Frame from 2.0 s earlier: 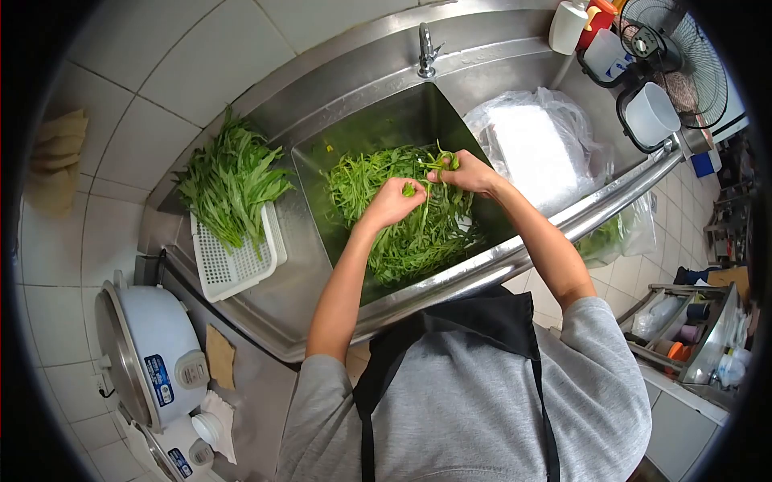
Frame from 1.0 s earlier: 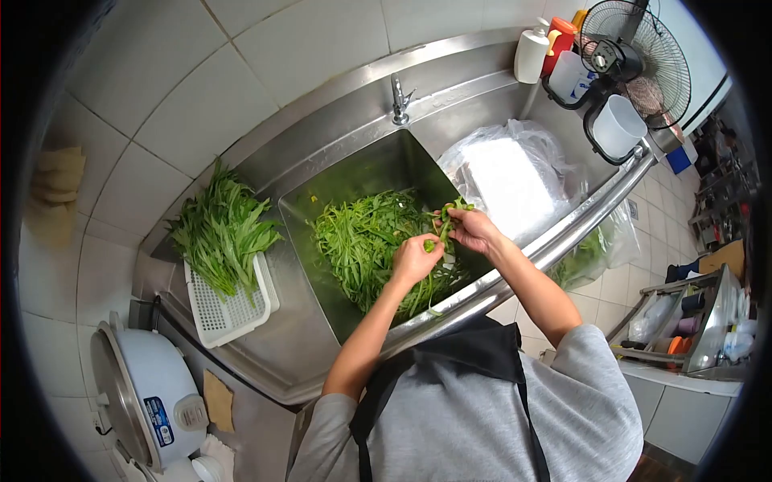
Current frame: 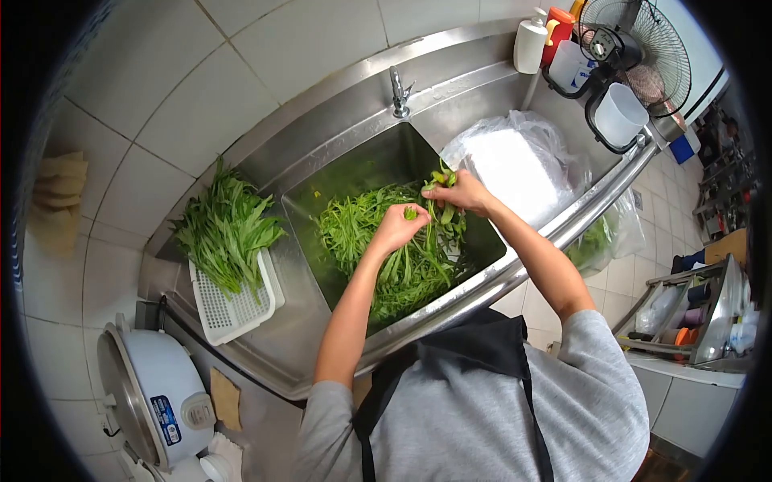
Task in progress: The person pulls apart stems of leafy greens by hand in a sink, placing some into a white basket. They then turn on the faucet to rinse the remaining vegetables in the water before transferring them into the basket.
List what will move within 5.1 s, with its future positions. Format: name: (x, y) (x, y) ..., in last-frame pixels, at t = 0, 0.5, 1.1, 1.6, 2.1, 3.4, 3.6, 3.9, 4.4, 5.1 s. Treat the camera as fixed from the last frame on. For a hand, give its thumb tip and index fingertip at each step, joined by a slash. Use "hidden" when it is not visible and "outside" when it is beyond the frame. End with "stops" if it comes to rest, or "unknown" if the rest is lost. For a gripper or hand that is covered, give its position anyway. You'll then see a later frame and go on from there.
handful of plucked green leaves: (413, 241) (404, 241) (391, 261) (375, 237) (393, 204) (373, 181) (360, 176) (364, 169) (420, 140) (396, 166)
left hand: (429, 218)/(427, 218) (421, 215)/(421, 220) (380, 225)/(386, 232) (353, 195)/(364, 206) (389, 163)/(393, 167) (375, 155)/(380, 157) (375, 171)/(385, 170) (372, 148)/(374, 156) (432, 133)/(424, 140) (393, 145)/(381, 147)
right hand: (428, 196)/(438, 198) (427, 202)/(436, 204) (440, 213)/(444, 204) (422, 198)/(431, 184) (415, 90)/(416, 93) (383, 161)/(387, 164) (380, 155)/(383, 152) (388, 171)/(393, 151) (404, 153)/(401, 152) (400, 163)/(396, 160)

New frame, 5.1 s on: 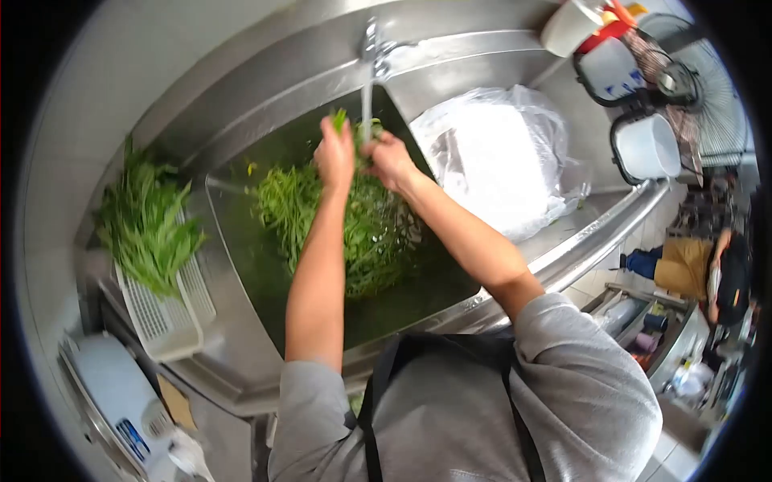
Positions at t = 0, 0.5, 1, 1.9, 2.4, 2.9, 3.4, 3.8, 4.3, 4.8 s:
handful of plucked green leaves: (357, 139) (374, 136) (222, 179) (169, 235) stops
bunch of long leafy stalks: hidden hidden hidden (368, 281) (363, 273) (382, 268) (384, 267) (392, 268) (297, 187) (281, 169)
left hand: (355, 123)/(338, 121) (388, 130)/(371, 111) (174, 206)/(182, 202) (323, 267)/(326, 267) (324, 261)/(335, 261) (317, 251)/(322, 245) (318, 268)/(318, 255) (324, 261)/(325, 255) (293, 209)/(285, 201) (255, 204)/(253, 193)
right hand: (362, 144)/(359, 137) (410, 22)/(406, 30) (220, 212)/(184, 199) (387, 277)/(382, 272) (393, 279)/(386, 272) (398, 280)/(389, 270) (402, 271)/(393, 259) (394, 270)/(390, 254) (284, 195)/(298, 180) (277, 168)/(274, 159)

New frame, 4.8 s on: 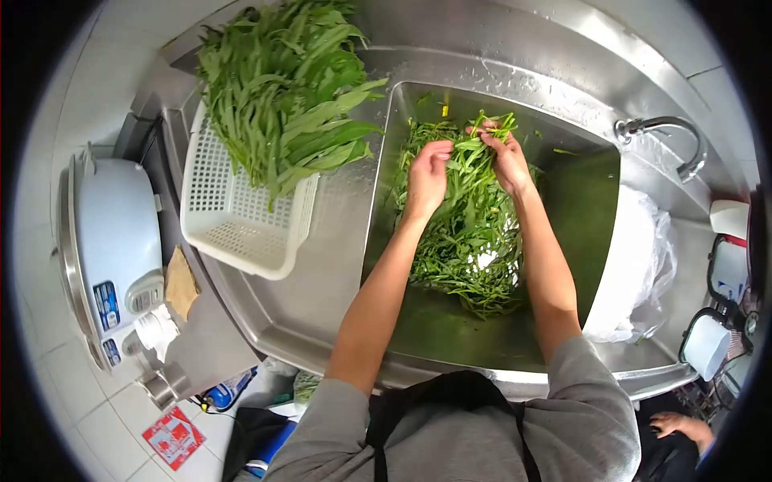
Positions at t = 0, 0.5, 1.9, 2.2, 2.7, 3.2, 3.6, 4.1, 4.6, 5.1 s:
bunch of long leafy stalks: (486, 142) (532, 193) (566, 369) (584, 317) (610, 341) (642, 349) (640, 345) (618, 347) (582, 350) (580, 320)
handful of plucked green leaves: hidden hidden (477, 254) (504, 322) (501, 322) (493, 379) (516, 338) (515, 316) (521, 357) (512, 336)
left hand: (439, 157)/(444, 143) (470, 110)/(462, 109) (522, 251)/(512, 243) (562, 326)/(556, 307) (571, 312)/(556, 301) (569, 360)/(567, 349) (581, 325)/(573, 313) (575, 297)/(559, 300) (563, 359)/(558, 340) (569, 327)/(554, 309)
right hand: (484, 139)/(482, 126) (536, 192)/(530, 179) (545, 350)/(550, 341) (616, 297)/(584, 281) (624, 316)/(602, 295) (645, 338)/(634, 310) (628, 332)/(625, 308) (593, 339)/(594, 328) (631, 331)/(598, 306) (605, 285)/(585, 281)

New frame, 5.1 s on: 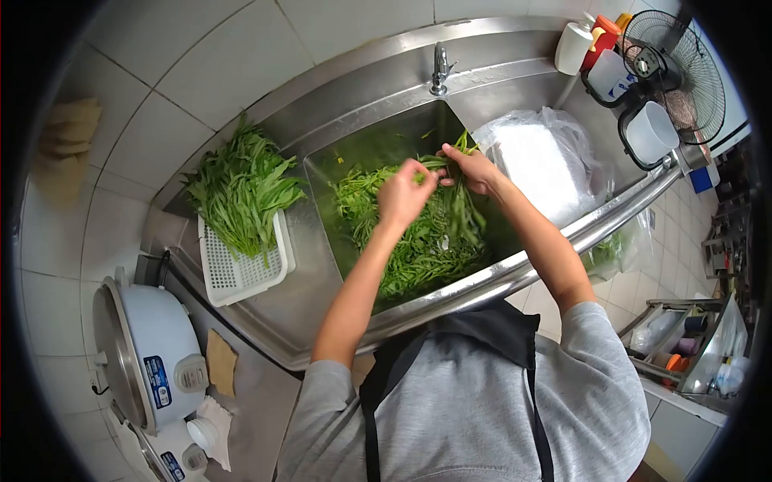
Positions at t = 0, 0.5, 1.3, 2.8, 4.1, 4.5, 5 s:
bunch of long leafy stalks: (461, 181) (442, 168) (451, 172) (437, 161) (438, 162) (454, 165) (454, 178)
handful of plucked green leaves: (414, 211) (396, 214) (394, 216) (404, 209) (409, 212) (399, 225) (410, 213)
left hand: (434, 178)/(421, 180) (420, 185)/(418, 188) (409, 190)/(413, 198) (416, 182)/(412, 181) (426, 186)/(420, 189) (381, 180)/(392, 189) (434, 181)/(429, 184)
right hand: (443, 149)/(439, 161) (428, 151)/(442, 165) (424, 156)/(433, 163) (420, 169)/(426, 171) (417, 160)/(442, 172) (450, 144)/(440, 168) (459, 162)/(448, 181)

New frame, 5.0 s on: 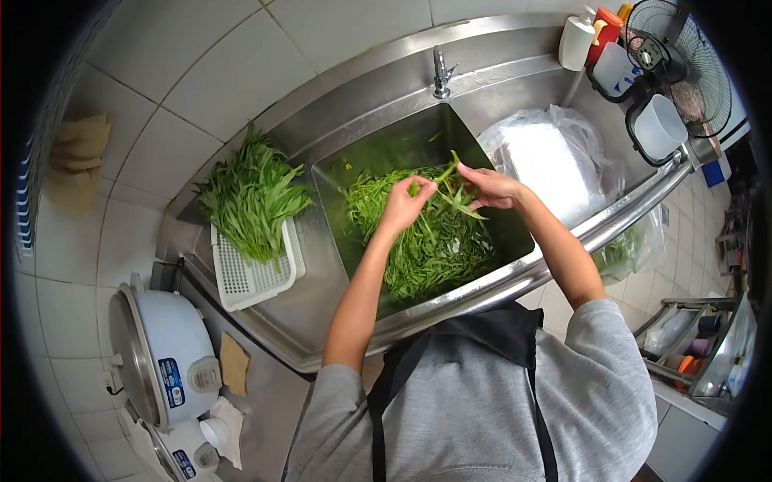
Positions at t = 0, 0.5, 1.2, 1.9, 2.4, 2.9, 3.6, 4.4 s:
bunch of long leafy stalks: (456, 183) (503, 189) (469, 217) hidden hidden hidden hidden hidden
handful of plucked green leaves: (413, 219) (401, 244) (433, 218) (381, 237) (384, 245) (376, 240) (348, 211) (428, 214)
left hand: (435, 187)/(430, 190) (413, 229)/(412, 230) (461, 188)/(451, 184) (363, 201)/(373, 210) (393, 239)/(388, 256) (384, 234)/(380, 249) (347, 188)/(349, 189) (435, 181)/(436, 192)
right hand: (460, 166)/(450, 186) (507, 164)/(489, 180) (454, 212)/(471, 218) (464, 211)/(464, 207) (408, 197)/(408, 198) (393, 211)/(387, 203) (400, 177)/(406, 184) (464, 208)/(467, 207)

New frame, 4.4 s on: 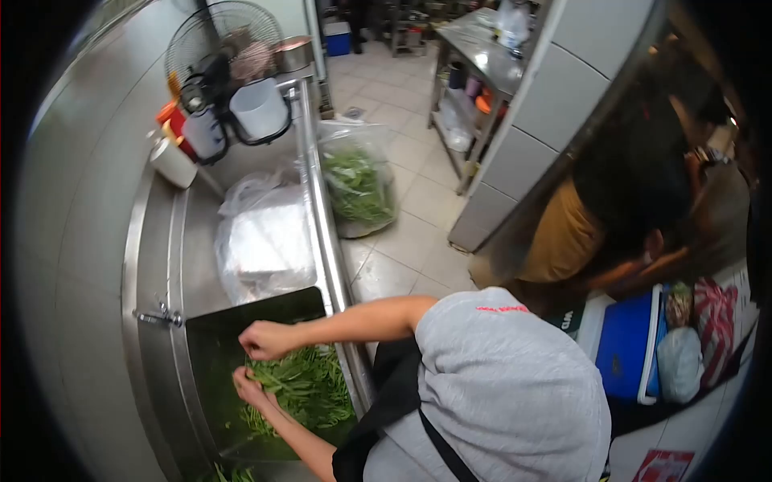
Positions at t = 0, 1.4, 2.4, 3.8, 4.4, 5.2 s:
handful of plucked green leaves: (265, 383) (293, 441) (247, 404) (257, 419) (264, 443) (217, 342)
thick green leafy stalk: hidden (248, 391) (193, 361) (203, 379) hidden hidden
left hand: (237, 369)/(247, 371) (284, 441)/(297, 448) (224, 382)/(230, 379) (224, 400)/(238, 399) (224, 451)/(235, 444) (196, 328)/(195, 326)
right hand: (259, 356)/(259, 353) (245, 395)/(247, 388) (196, 366)/(203, 366) (213, 388)/(216, 388) (289, 334)/(289, 328) (173, 295)/(160, 297)

